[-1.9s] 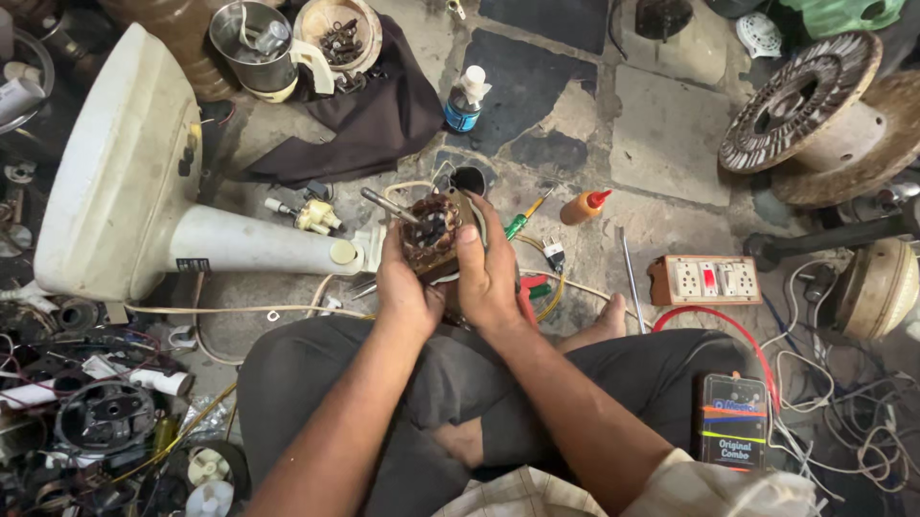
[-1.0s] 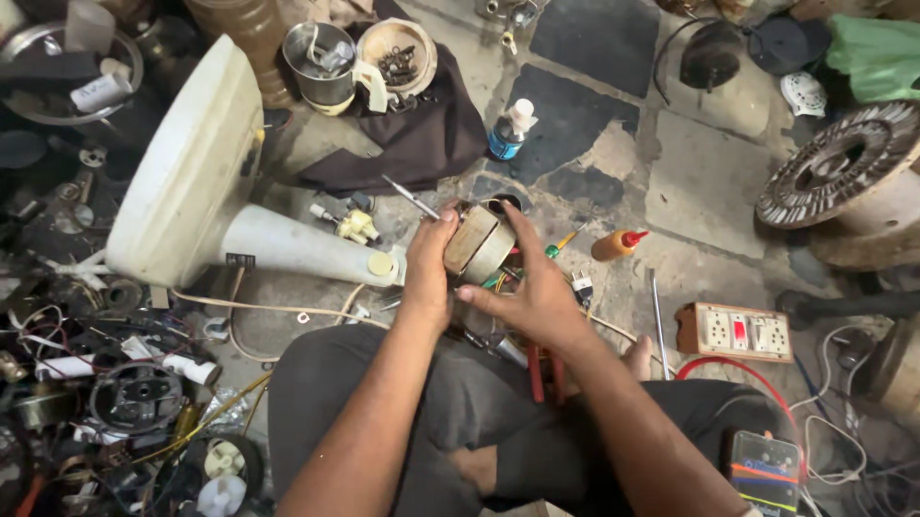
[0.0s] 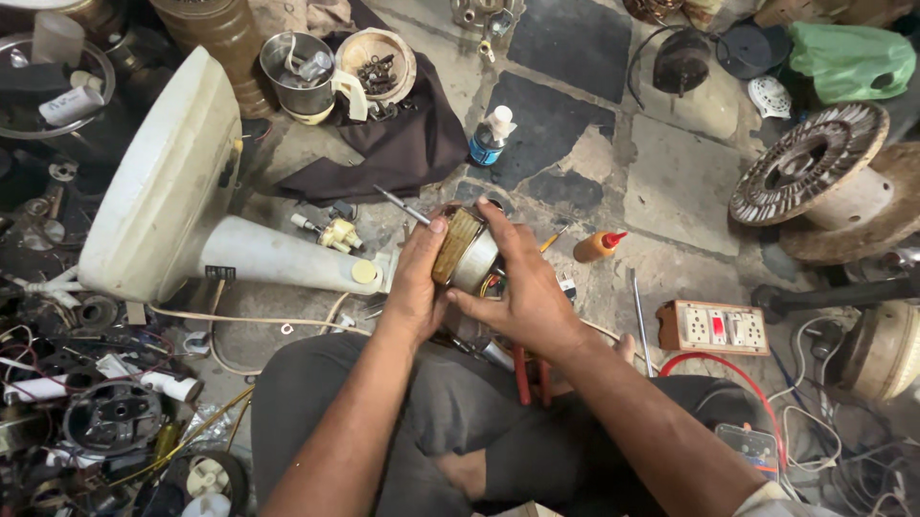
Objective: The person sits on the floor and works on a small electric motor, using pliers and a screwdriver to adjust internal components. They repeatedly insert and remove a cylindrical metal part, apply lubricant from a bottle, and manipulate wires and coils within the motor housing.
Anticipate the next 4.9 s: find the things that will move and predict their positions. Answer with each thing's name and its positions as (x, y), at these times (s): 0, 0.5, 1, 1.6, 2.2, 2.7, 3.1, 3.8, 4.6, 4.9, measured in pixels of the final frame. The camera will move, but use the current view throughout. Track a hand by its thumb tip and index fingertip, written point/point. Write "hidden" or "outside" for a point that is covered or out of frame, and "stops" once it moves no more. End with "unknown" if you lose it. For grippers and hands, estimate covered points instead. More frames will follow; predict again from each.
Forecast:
small electric motor with shaft: (464, 250) (478, 248) (476, 255) (483, 252) (486, 249) (498, 267) (494, 276) (499, 262) (492, 264) (487, 268)
left hand: (435, 223)/(458, 207) (451, 229)/(457, 207) (448, 224)/(457, 211) (461, 230)/(467, 210) (517, 268)/(467, 211) (434, 245)/(461, 262) (446, 234)/(497, 237) (451, 236)/(481, 223) (446, 236)/(483, 216) (439, 239)/(489, 213)
right hand: (456, 299)/(486, 200) (462, 302)/(494, 199) (459, 308)/(485, 206) (461, 306)/(501, 202) (525, 229)/(508, 216) (540, 229)/(518, 231) (541, 245)/(522, 227) (481, 283)/(520, 227) (468, 315)/(515, 225) (468, 325)/(515, 232)

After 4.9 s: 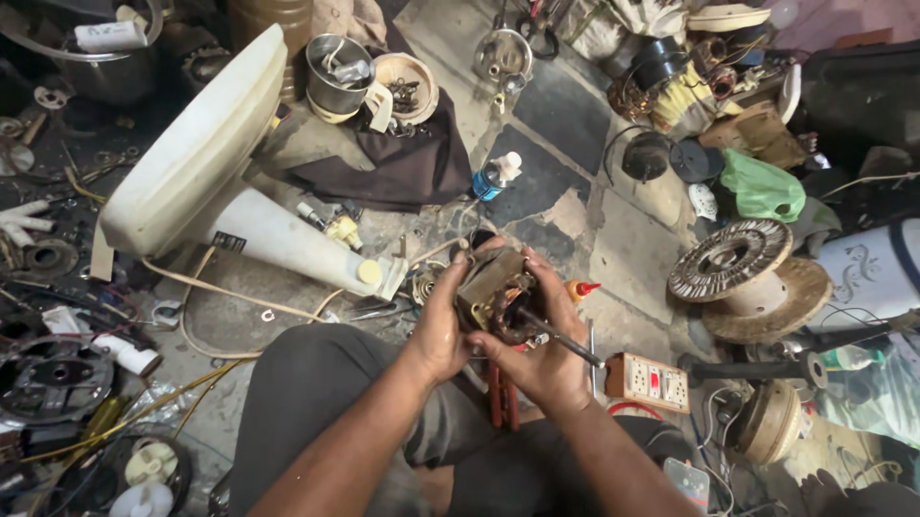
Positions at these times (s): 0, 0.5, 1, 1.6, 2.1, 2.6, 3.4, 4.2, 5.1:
small electric motor with shaft: (499, 290) (506, 294) (493, 277) (495, 280) (490, 275) (478, 269) (476, 272) (487, 284) (491, 283)
red-handled pliers: (502, 391) (502, 391) (502, 391) (502, 391) (502, 391) (502, 391) (538, 406) (483, 451) (483, 451)
left hand: (459, 256)/(502, 242) (493, 282)/(516, 249) (473, 256)/(499, 251) (462, 248)/(501, 257) (453, 247)/(490, 251) (442, 239)/(478, 247) (447, 239)/(483, 255) (459, 244)/(501, 266) (459, 246)/(497, 262)
right hand: (474, 340)/(534, 261) (474, 332)/(536, 262) (523, 293)/(581, 231) (539, 261)/(534, 249) (526, 255)/(530, 239) (509, 247)/(514, 237) (549, 409)/(536, 381) (530, 387)/(539, 352) (521, 264)/(525, 255)

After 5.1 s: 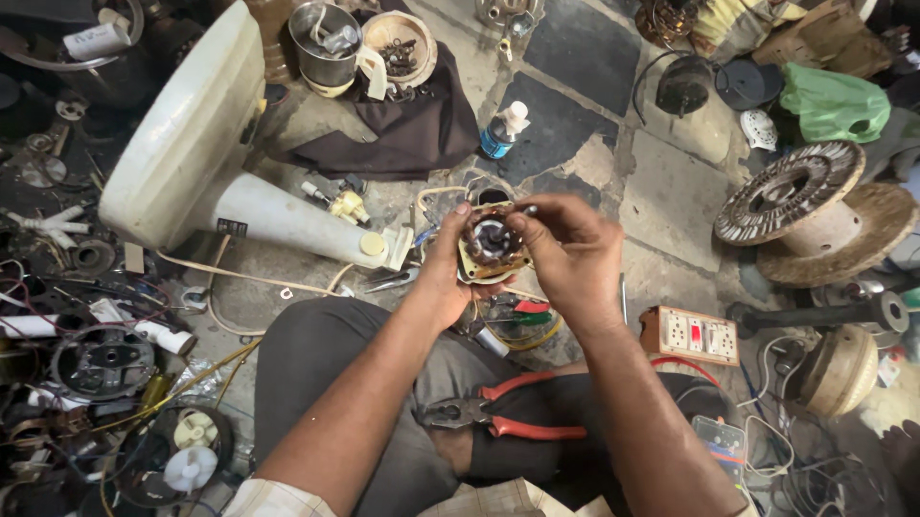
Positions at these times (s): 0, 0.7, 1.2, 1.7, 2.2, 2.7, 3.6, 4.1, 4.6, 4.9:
left hand: (458, 207)/(502, 221) (460, 208)/(498, 223) (461, 206)/(498, 217) (462, 207)/(500, 218) (460, 207)/(499, 219) (468, 212)/(500, 225) (481, 224)/(498, 226) (482, 224)/(494, 225) (478, 220)/(495, 225) (477, 218)/(493, 223)
right hand: (516, 220)/(520, 210) (517, 215)/(529, 175) (519, 214)/(538, 207) (526, 216)/(534, 203) (528, 217)/(526, 200) (534, 211)/(557, 187) (577, 262)/(569, 254) (558, 230)/(578, 251) (552, 242)/(569, 246) (556, 247)/(562, 241)

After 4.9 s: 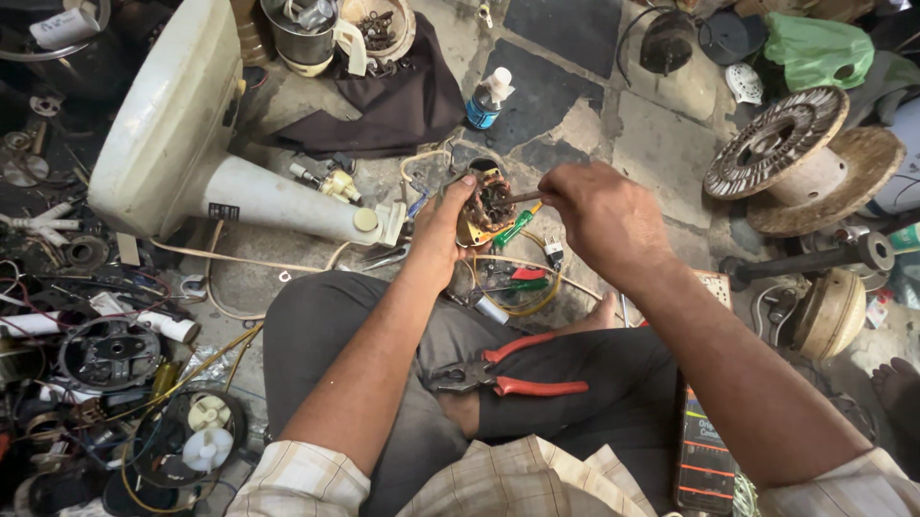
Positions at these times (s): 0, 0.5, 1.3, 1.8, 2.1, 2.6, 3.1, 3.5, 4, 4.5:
small electric motor with shaft: (490, 203) (489, 208) (485, 204) (395, 169) (384, 165) (423, 196) (416, 203) (417, 203) stops
oil bottle with red nozzle: hidden hidden hidden (578, 213) (578, 213) (577, 186) (501, 204) stops
left hand: (466, 180)/(483, 186) (467, 182)/(484, 186) (464, 178)/(484, 188) (353, 158)/(388, 146) (341, 156)/(375, 147) (390, 165)/(421, 187) (407, 173)/(408, 185) stops
right hand: (546, 199)/(552, 193) (542, 174)/(562, 194) (535, 175)/(563, 198) (508, 267)/(506, 272) (557, 242)/(599, 236) (556, 199)/(580, 187) (487, 225)/(516, 184) stops

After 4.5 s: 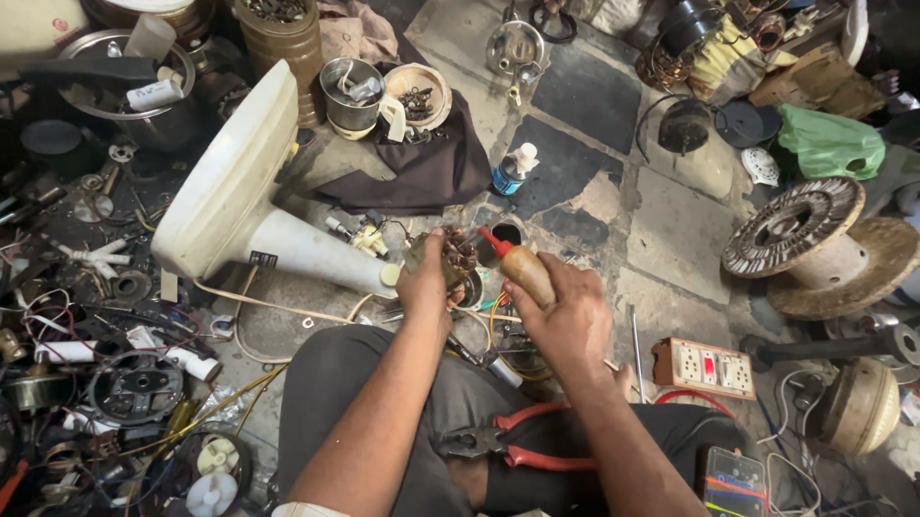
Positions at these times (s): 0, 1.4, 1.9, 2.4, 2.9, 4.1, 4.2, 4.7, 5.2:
small electric motor with shaft: (447, 258) (400, 223) (410, 237) (363, 275) (407, 256) (542, 272) (552, 285) (603, 275) (556, 286)
oil bottle with red nozzle: (523, 270) (596, 292) stops
round metal motor end cover: (469, 289) (469, 289) (470, 273) (595, 164) (489, 69) (493, 57) (493, 57) (500, 39) (431, 95)
white table fan base: (244, 192) (244, 192) (225, 178) (433, 205) (396, 206) (412, 225) (412, 225) (420, 227) (381, 256)
left hand: (437, 232)/(439, 241) (351, 210)/(404, 204) (355, 212)/(423, 205) (256, 265)/(385, 211) (377, 252)/(389, 228) (412, 37)/outside outside outside (381, 83)/(357, 84)
right hand: (509, 286)/(540, 253) (548, 312)/(552, 302) (484, 285)/(484, 289) (589, 169)/(610, 180) (518, 68)/(529, 48) (525, 295)/(572, 241) (527, 316)/(583, 256) (587, 305)/(640, 243) (590, 343)/(570, 231)

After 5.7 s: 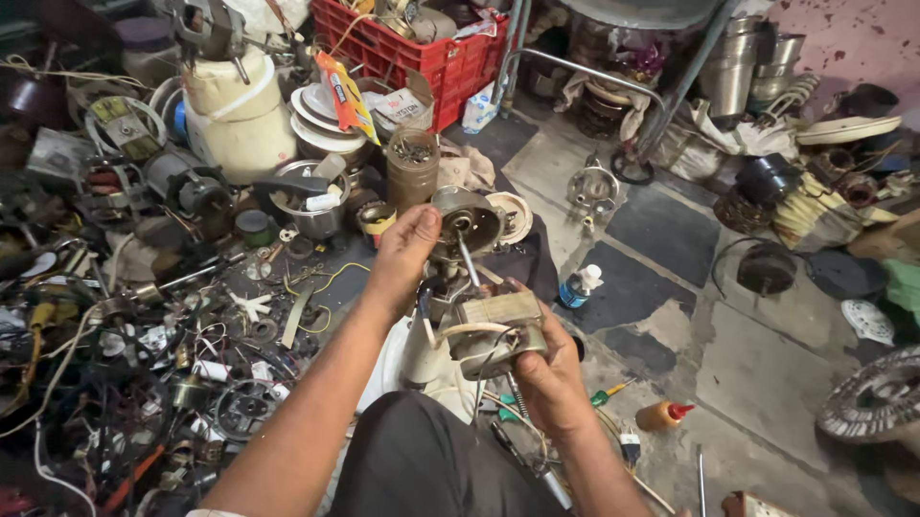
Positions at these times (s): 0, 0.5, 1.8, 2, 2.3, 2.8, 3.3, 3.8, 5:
small electric motor with shaft: (496, 330) (502, 324) (492, 289) (495, 287) (493, 285) (493, 282) (491, 272) (490, 259) (497, 243)
round metal motor end cover: (464, 223) (462, 225) (456, 221) (454, 219) (455, 218) (453, 218) (462, 218) (465, 216) (446, 219)
white table fan base: (417, 366) (421, 363) (432, 360) (433, 360) (434, 358) (434, 358) (437, 354) (436, 350) (412, 346)
left hand: (434, 213)/(448, 219) (435, 216)/(447, 223) (422, 213)/(435, 234) (417, 216)/(441, 223) (420, 214)/(443, 219) (422, 215)/(443, 217) (429, 206)/(449, 217) (431, 201)/(465, 208) (486, 281)/(465, 201)
right hand: (526, 358)/(509, 287) (533, 354)/(514, 285) (526, 302)/(514, 251) (531, 296)/(516, 241) (533, 295)/(508, 248) (535, 289)/(504, 254) (539, 273)/(505, 242) (544, 251)/(508, 222) (554, 243)/(538, 225)

